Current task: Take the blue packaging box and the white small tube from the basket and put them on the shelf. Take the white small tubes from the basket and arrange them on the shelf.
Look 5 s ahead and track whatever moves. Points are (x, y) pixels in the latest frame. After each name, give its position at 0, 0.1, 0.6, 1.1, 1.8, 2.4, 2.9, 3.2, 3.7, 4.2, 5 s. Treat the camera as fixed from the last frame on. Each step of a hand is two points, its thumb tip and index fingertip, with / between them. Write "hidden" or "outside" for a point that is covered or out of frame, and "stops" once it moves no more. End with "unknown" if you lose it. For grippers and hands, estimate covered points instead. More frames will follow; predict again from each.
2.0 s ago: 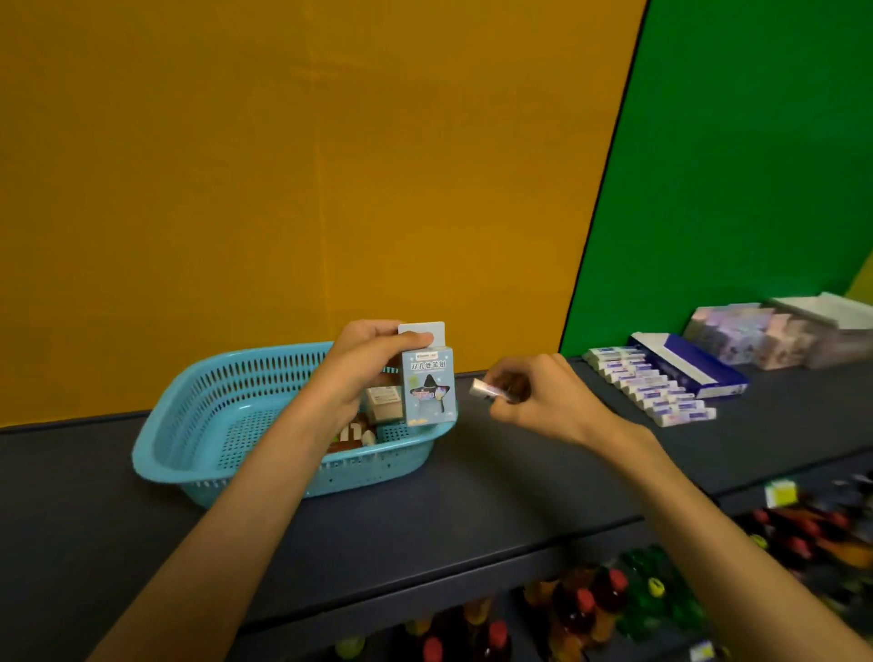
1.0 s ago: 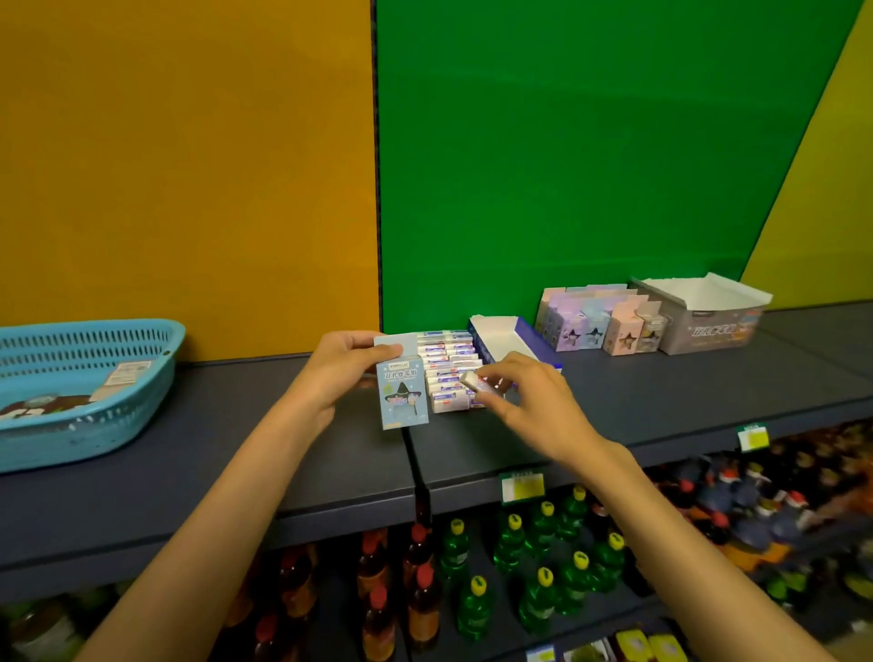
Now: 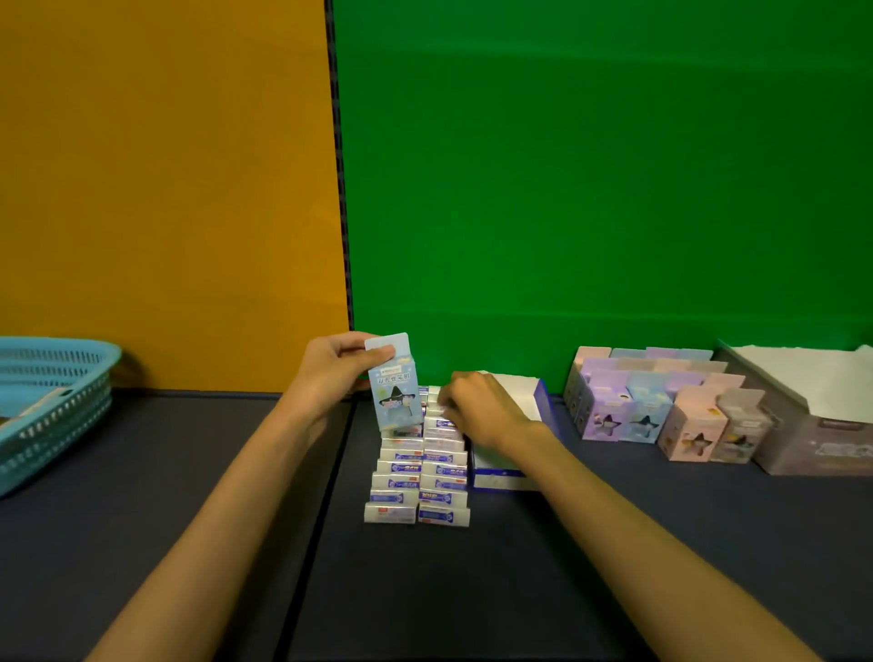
light blue packaging box: (394, 386) (405, 380) (547, 377) (652, 430) stops
left hand: (389, 347)/(389, 345) (401, 343)/(402, 341) (546, 344)/(547, 339) (660, 401)/(661, 396) (652, 381)/(632, 365) (359, 453)/(342, 403) outside outside outside outside outside
right hand: (453, 406)/(449, 408) (447, 409)/(443, 403) (600, 365)/(586, 344) (751, 394)/(736, 381) (701, 406)/(682, 389) (396, 441)/(384, 415) (2, 479)/(24, 445) outside outside outside outside

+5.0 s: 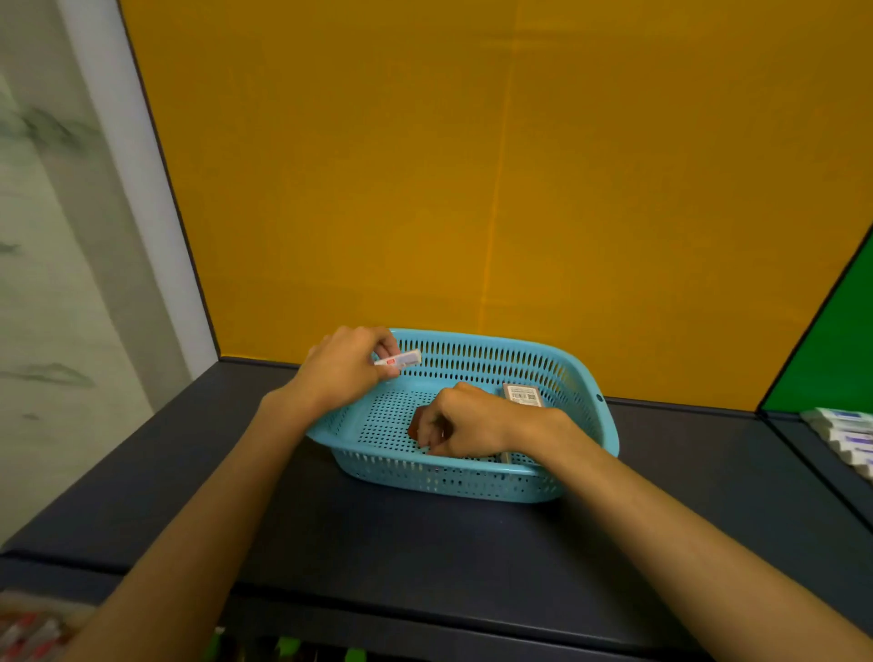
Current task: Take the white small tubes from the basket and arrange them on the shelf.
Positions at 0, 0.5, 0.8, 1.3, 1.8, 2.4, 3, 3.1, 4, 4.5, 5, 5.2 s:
small white tube: (400, 359) (383, 369) (394, 371) (571, 379) outside outside outside outside hidden hidden hidden hidden
small white tube: hidden hidden (436, 432) (630, 418) outside outside outside outside outside hidden hidden hidden
left hand: (402, 369)/(398, 356) (383, 378)/(384, 365) (398, 383)/(397, 371) (572, 386)/(583, 368) outside outside outside outside outside/(852, 405) outside/(854, 415) (806, 516)/(751, 463) (732, 560)/(672, 488)
right hand: (430, 450)/(424, 443) (438, 449)/(427, 447) (441, 439)/(444, 427) (628, 442)/(638, 415) outside outside outside outside outside outside (808, 502)/(769, 471) (732, 528)/(694, 492)

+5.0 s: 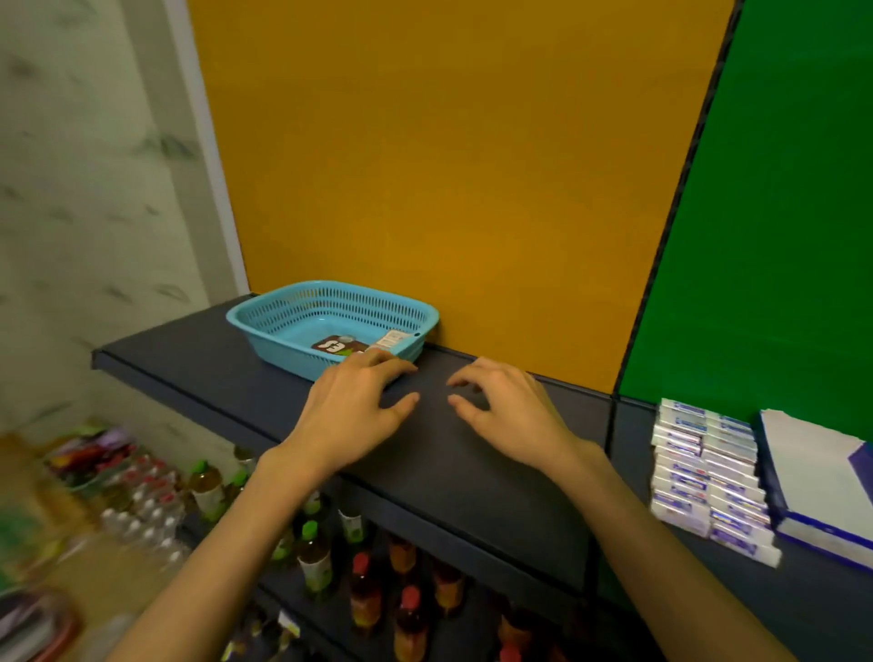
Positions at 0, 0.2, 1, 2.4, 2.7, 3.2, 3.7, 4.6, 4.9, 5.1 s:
small white tube: hidden hidden hidden hidden (293, 342) (301, 325) (296, 292) (457, 426) (540, 474) (587, 465)
small white tube: hidden hidden hidden hidden (296, 347) (309, 352) (318, 316) (502, 530) (615, 597) (666, 572)
left hand: (419, 390)/(416, 359) (328, 383)/(330, 347) (229, 317)/(240, 301) (278, 342)/(286, 352) (288, 345)/(296, 340) (294, 336)/(308, 318) (294, 308)/(312, 286) (459, 441)/(475, 433) (542, 485)/(566, 476) (592, 474)/(609, 462)
right hand: (447, 393)/(445, 375) (363, 382)/(365, 364) (314, 317)/(318, 315) (307, 340)/(311, 339) (296, 349)/(306, 347) (308, 356)/(313, 350) (308, 331)/(321, 315) (498, 555)/(491, 521) (603, 609)/(603, 584) (657, 581)/(656, 558)

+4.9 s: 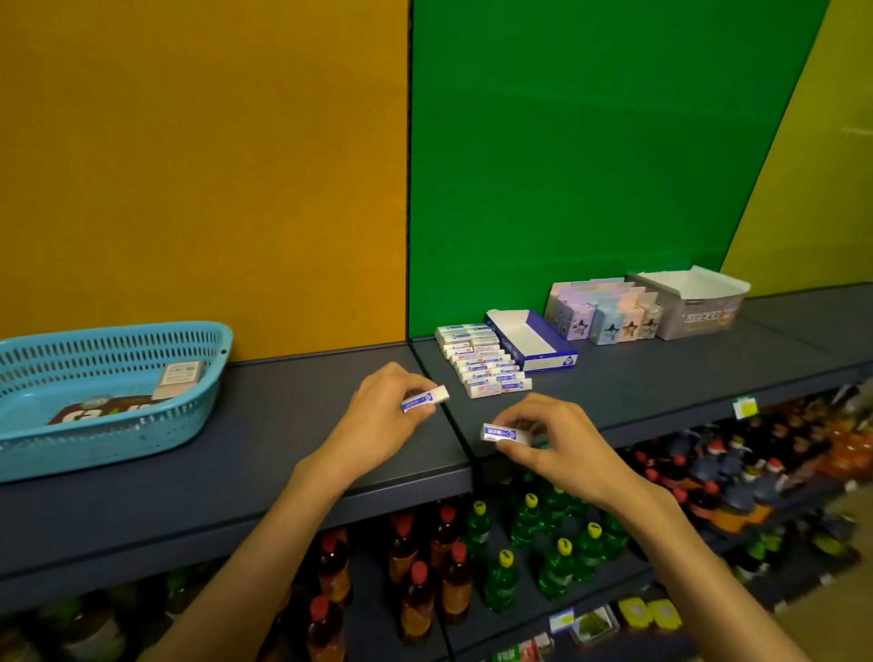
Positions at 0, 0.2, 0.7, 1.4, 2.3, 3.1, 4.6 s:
small white tube: (424, 399) (441, 380) (450, 340) (459, 344) hidden hidden hidden
small white tube: (503, 434) (512, 410) (499, 349) (486, 345) hidden hidden hidden
left hand: (430, 404)/(440, 390) (448, 384)/(452, 371) (457, 344)/(454, 332) (464, 346)/(465, 331) (400, 334)/(380, 314) (32, 452)/(9, 418) (14, 451)/(21, 428)
right hand: (500, 446)/(494, 433) (509, 417)/(503, 407) (497, 351)/(494, 339) (485, 346)/(478, 335) (418, 334)/(404, 327) (161, 410)/(154, 394) (147, 412)/(110, 407)

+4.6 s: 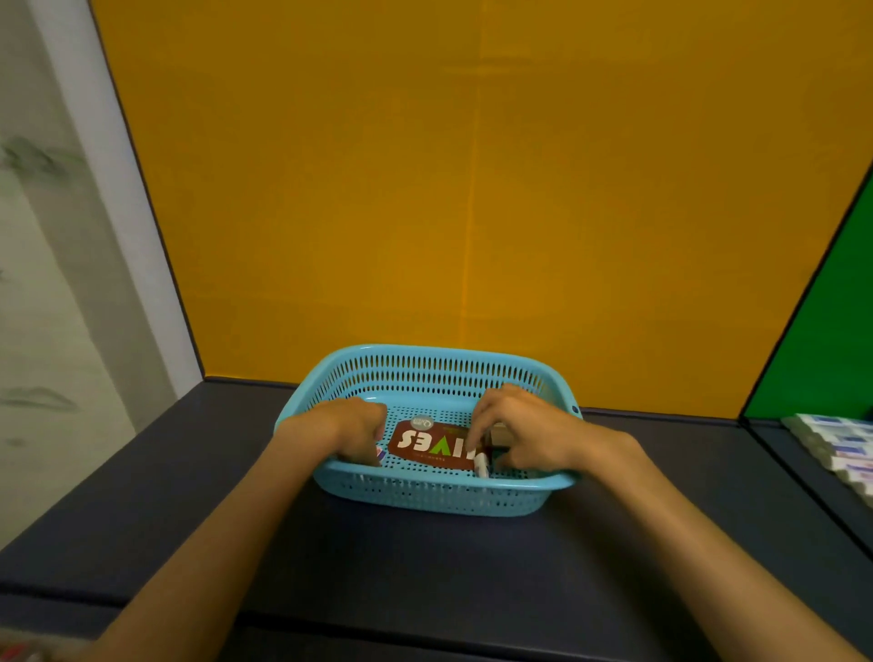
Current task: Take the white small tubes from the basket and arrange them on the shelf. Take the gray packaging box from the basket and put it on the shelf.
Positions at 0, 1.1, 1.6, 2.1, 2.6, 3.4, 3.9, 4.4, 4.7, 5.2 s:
small white tube: (379, 450) (448, 384) (688, 460) outside outside outside hidden hidden hidden hidden
small white tube: (482, 464) (535, 398) (791, 506) outside outside outside hidden hidden hidden hidden
left hand: (375, 464)/(376, 438) (464, 391)/(463, 372) (711, 469)/(703, 449) outside outside outside/(866, 439) outside/(870, 434) (861, 479)/(822, 433) (792, 502)/(744, 444) (536, 549)/(504, 479)
right hand: (496, 461)/(465, 447) (533, 409)/(530, 395) (800, 518)/(781, 496) outside outside outside outside outside/(858, 439) (803, 486)/(769, 464) (613, 511)/(588, 478)

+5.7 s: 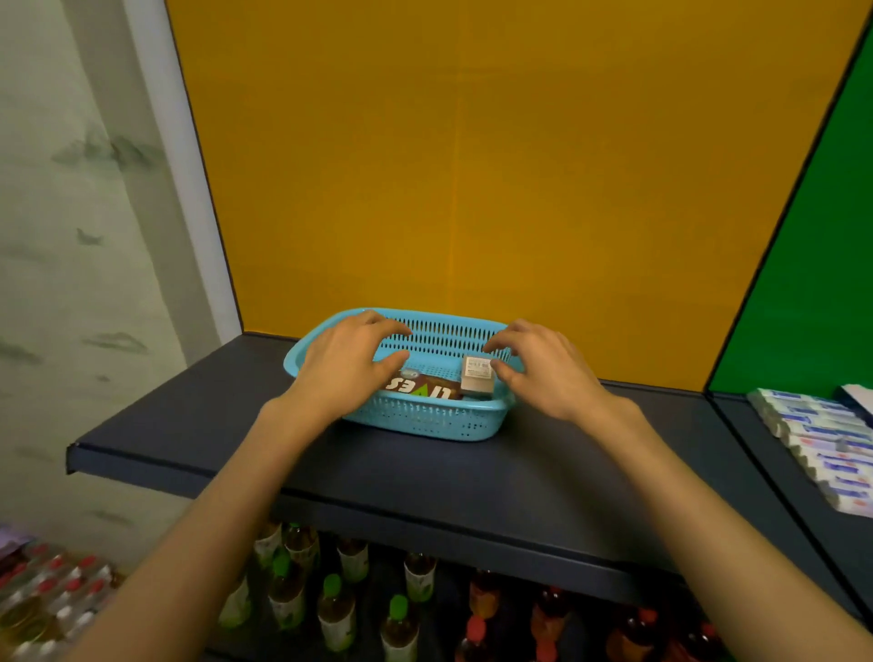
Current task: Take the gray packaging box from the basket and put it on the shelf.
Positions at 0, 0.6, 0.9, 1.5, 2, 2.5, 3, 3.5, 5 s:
small white tube: hidden hidden (443, 406) (406, 335) (381, 325) (401, 321) (571, 358) (831, 479) hidden
gray packaging box: (476, 377) (476, 377) (476, 377) (459, 370) (441, 355) (463, 319) (639, 388) outside outside
left hand: (408, 351)/(408, 328) (409, 394)/(434, 404) (433, 407)/(432, 401) (397, 333)/(409, 327) (372, 326)/(379, 322) (401, 329)/(407, 315) (576, 368)/(582, 353) (832, 487)/(850, 476) (815, 427)/(818, 417)
right hand: (490, 360)/(485, 343) (481, 349)/(472, 338) (500, 371)/(473, 352) (466, 390)/(451, 359) (436, 345)/(451, 338) (461, 328)/(469, 307) (641, 392)/(646, 373) outside outside

